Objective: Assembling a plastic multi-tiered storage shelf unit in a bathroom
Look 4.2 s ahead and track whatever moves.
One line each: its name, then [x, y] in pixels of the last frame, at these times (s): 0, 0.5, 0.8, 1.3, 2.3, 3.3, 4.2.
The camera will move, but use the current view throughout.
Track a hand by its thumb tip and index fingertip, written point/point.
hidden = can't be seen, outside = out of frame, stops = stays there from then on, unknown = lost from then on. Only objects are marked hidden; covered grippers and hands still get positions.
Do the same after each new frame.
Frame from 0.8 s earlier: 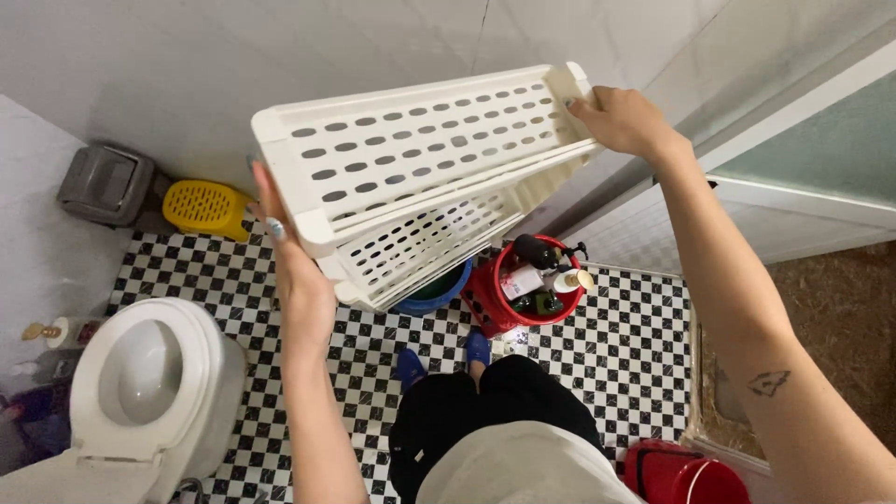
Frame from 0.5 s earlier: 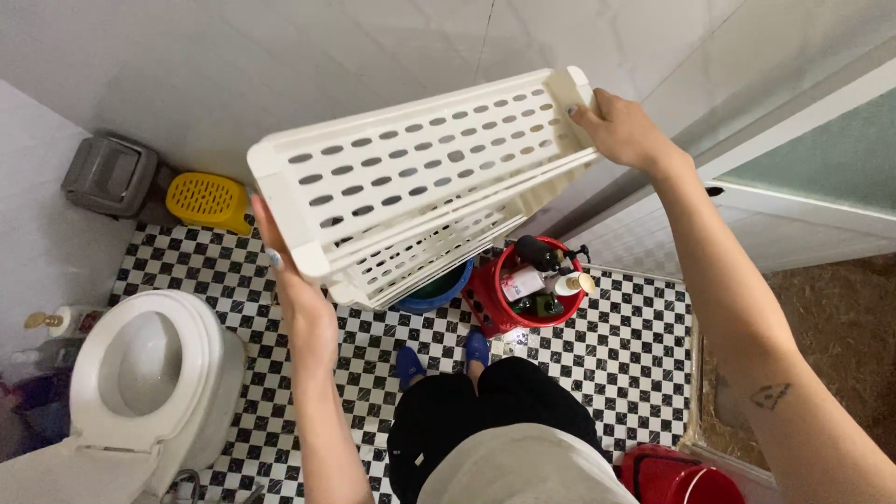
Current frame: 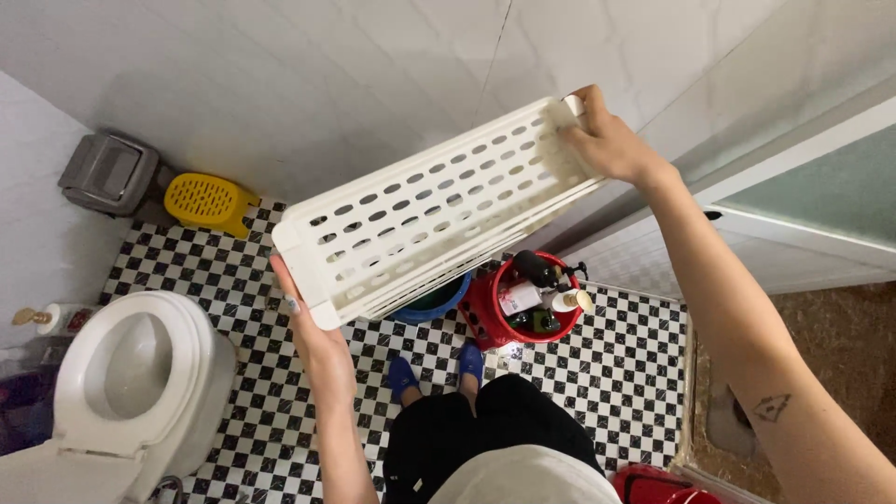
white plastic tiered shelf: [437, 210] [448, 212] [456, 190] [456, 187] [464, 227] [461, 216] [409, 203]
left hand: [294, 300]/[269, 260] [263, 319]/[263, 267] [369, 319]/[290, 283] [355, 304]/[285, 280] [532, 106]/[536, 118] [218, 300]/[213, 276] [356, 295]/[328, 271]
right hand: [562, 131]/[575, 98] [575, 96]/[570, 102] [574, 79]/[576, 97] [571, 74]/[578, 86] [578, 113]/[566, 121] [566, 117]/[561, 108] [338, 298]/[301, 260]

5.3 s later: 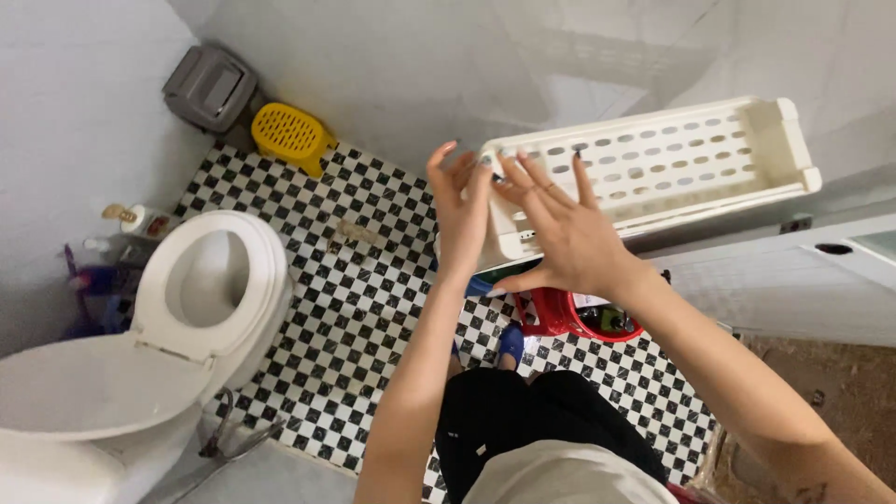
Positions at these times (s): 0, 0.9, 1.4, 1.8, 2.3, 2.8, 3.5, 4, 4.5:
white plastic tiered shelf: [644, 168] [568, 199] [551, 192] [529, 197] [495, 166] [240, 208] [226, 422] [340, 418] [366, 389]
left hand: [484, 164]/[459, 141] [538, 178]/[518, 138] [597, 129]/[568, 89] [595, 162]/[576, 175] [599, 135]/[586, 154] [260, 225]/[272, 215] [268, 427]/[246, 426] [334, 412]/[330, 407] [368, 403]/[381, 391]
right hand: [495, 297]/[504, 176] [795, 132]/[767, 143] [867, 152]/[848, 137] [710, 283]/[702, 281] [656, 275]/[647, 274] [581, 282]/[573, 281] [528, 340]/[520, 346] [551, 378]/[546, 379] [574, 386]/[576, 382]

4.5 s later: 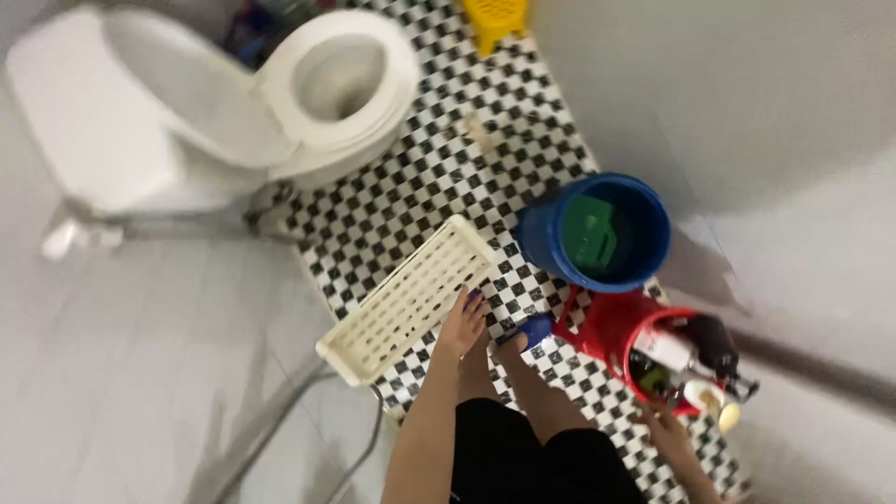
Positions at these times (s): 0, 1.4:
left hand: [460, 291]/[469, 289] [757, 402]/[795, 375]
right hand: [643, 408]/[642, 407] outside

